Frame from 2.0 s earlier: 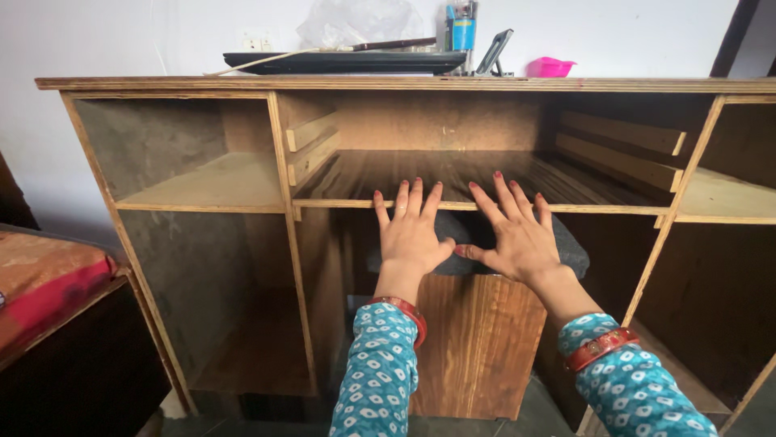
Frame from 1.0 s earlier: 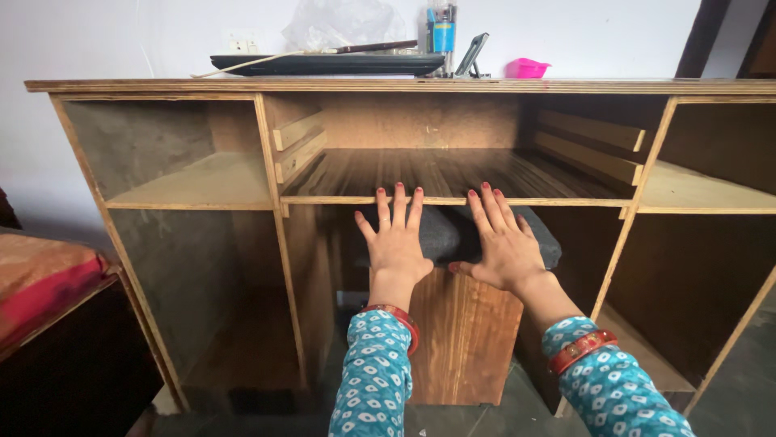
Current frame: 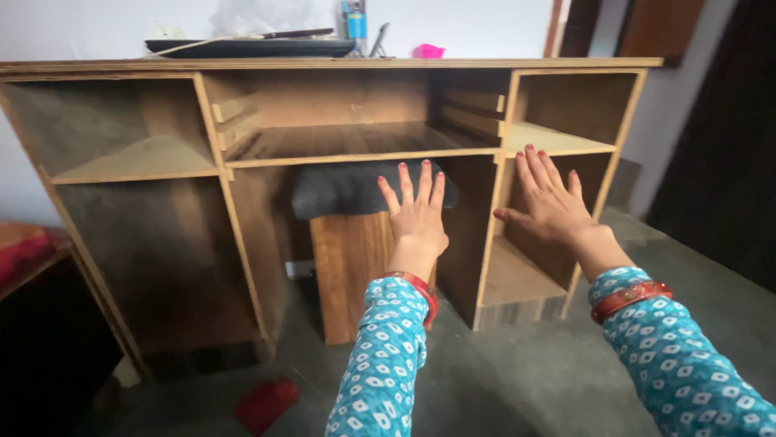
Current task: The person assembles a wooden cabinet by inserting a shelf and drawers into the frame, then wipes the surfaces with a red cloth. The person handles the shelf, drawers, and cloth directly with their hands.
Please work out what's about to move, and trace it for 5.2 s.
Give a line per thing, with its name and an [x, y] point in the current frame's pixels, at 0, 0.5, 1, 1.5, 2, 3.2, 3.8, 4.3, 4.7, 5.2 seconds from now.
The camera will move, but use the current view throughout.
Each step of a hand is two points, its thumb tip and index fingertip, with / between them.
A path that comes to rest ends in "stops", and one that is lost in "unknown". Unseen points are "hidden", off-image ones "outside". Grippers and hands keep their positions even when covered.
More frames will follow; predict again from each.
left hand: [433, 234]/[438, 173] [512, 263]/[528, 194] [547, 268]/[570, 208] [615, 277]/[643, 225] [719, 336]/[766, 282] outside unknown
right hand: [496, 214]/[523, 153] [571, 250]/[613, 183] [603, 268]/[645, 205] [660, 288]/[709, 230] [770, 356]/outside outside unknown

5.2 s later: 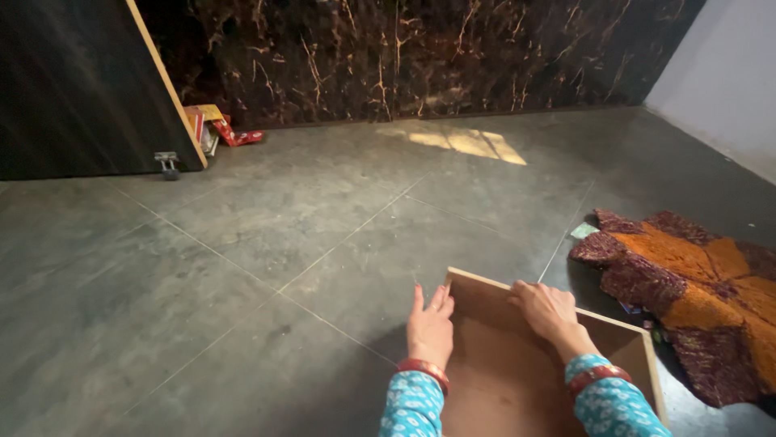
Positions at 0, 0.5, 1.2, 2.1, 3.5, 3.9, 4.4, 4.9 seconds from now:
wooden drawer with metal handle: [521, 364] [471, 295] [449, 277] [552, 329] hidden hidden hidden hidden
left hand: [446, 330]/[445, 319] [432, 313]/[426, 295] [416, 301]/[408, 287] [514, 352]/[494, 363] [315, 386]/[324, 365] outside unknown
right hand: [511, 299]/[516, 295] [494, 245]/[499, 247] [484, 253]/[481, 215] [529, 354]/[528, 344] [388, 357]/[387, 330] [344, 434]/[339, 415] unknown

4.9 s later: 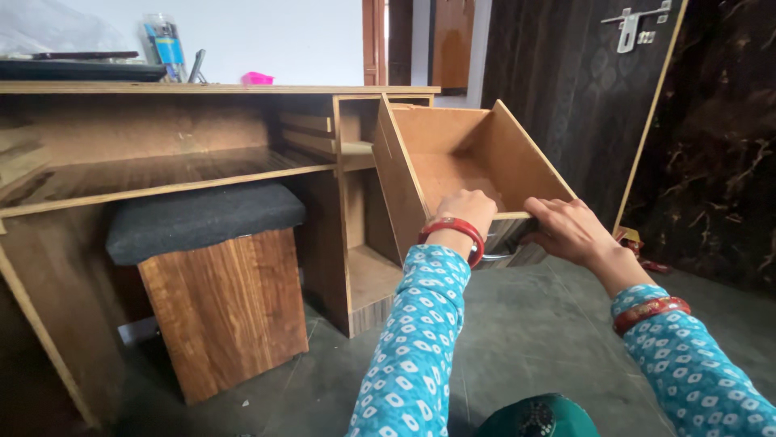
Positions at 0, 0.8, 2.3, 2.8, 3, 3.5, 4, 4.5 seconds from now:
wooden drawer with metal handle: [467, 180] [448, 166] [456, 124] [452, 125] [454, 122] [448, 123] [449, 124] [443, 121]
left hand: [477, 223]/[480, 218] [467, 199]/[469, 192] [500, 133]/[498, 127] [505, 134]/[509, 104] [485, 147]/[499, 112] [483, 147]/[494, 114] [484, 149]/[497, 115] [477, 140]/[484, 110]
right hand: [526, 239]/[537, 216] [510, 208]/[516, 187] [493, 170]/[508, 137] [501, 156]/[505, 135] [508, 148]/[502, 128] [505, 152]/[498, 129] [499, 155]/[497, 128] [500, 136]/[493, 124]

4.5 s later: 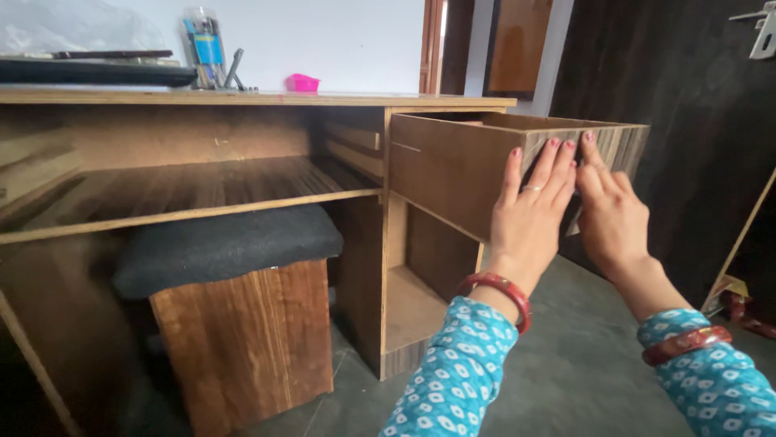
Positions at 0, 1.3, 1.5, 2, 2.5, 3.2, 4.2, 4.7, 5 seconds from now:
wooden drawer with metal handle: [500, 168] [489, 175] [491, 175] [492, 173] [466, 179] [468, 175] [452, 165] [445, 163] [444, 160]
left hand: [553, 203]/[568, 158] [530, 230]/[547, 175] [538, 227]/[547, 172] [525, 230]/[535, 175] [481, 243]/[490, 181] [475, 233]/[493, 174] [474, 225]/[474, 166] [465, 222]/[464, 166] [464, 223]/[462, 165]
right hand: [591, 196]/[580, 177] [560, 214]/[587, 162] [549, 212]/[586, 168] [573, 240]/[584, 181] [530, 261]/[545, 198] [505, 251]/[543, 191] [494, 235]/[524, 169] [485, 224]/[505, 167] [483, 220]/[503, 166]

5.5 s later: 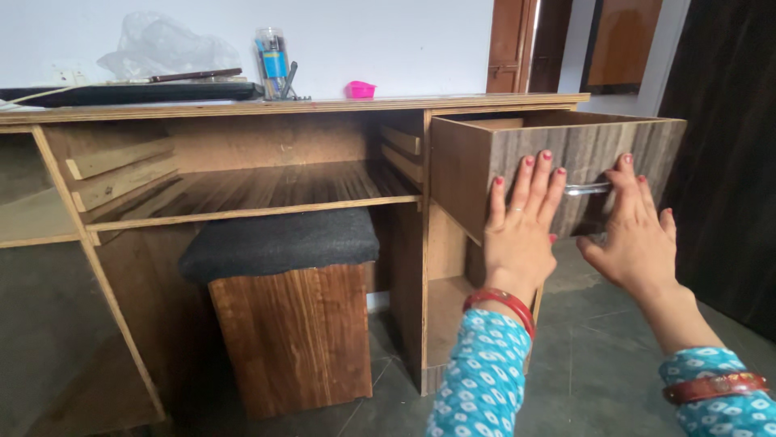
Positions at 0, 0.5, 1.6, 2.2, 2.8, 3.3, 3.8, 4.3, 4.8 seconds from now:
wooden drawer with metal handle: [543, 165] [517, 158] [496, 150] [493, 151] [485, 155] [488, 151] [509, 162] stops
left hand: [549, 234]/[557, 170] [499, 217]/[507, 156] [468, 197]/[470, 143] [462, 193]/[465, 140] [459, 195]/[458, 144] [457, 201]/[459, 144] [455, 229]/[462, 176] [437, 251]/[450, 205] [406, 270]/[412, 205]
right hand: [580, 243]/[614, 172] [532, 224]/[557, 162] [495, 205]/[514, 148] [490, 200]/[508, 146] [486, 203]/[501, 147] [488, 205]/[501, 147] [507, 230]/[509, 174] [546, 252]/[549, 188] [542, 270]/[545, 196]

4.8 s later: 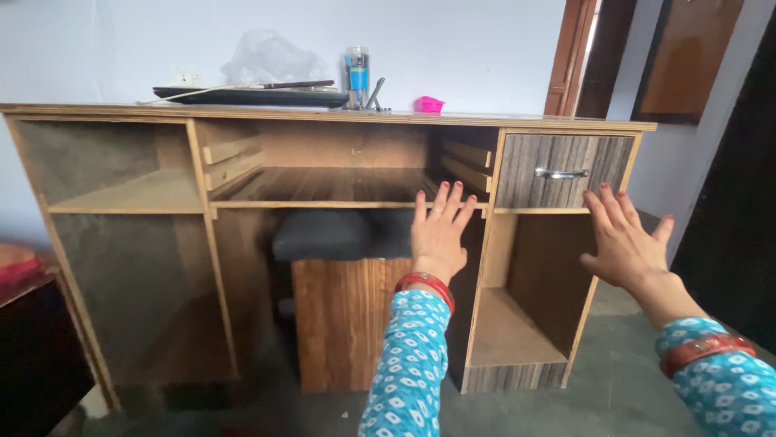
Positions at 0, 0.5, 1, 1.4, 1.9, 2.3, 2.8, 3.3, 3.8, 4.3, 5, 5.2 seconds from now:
left hand: [463, 251]/[473, 195] [433, 266]/[442, 204] [360, 286]/[371, 219] [226, 319]/[232, 247] [113, 351]/[110, 266] [24, 418]/[11, 327] outside outside unknown
right hand: [584, 259]/[590, 194] [518, 272]/[520, 200] [427, 291]/[418, 215] [319, 286]/[306, 205] [230, 329]/[208, 249] [147, 382]/[118, 295] outside outside unknown

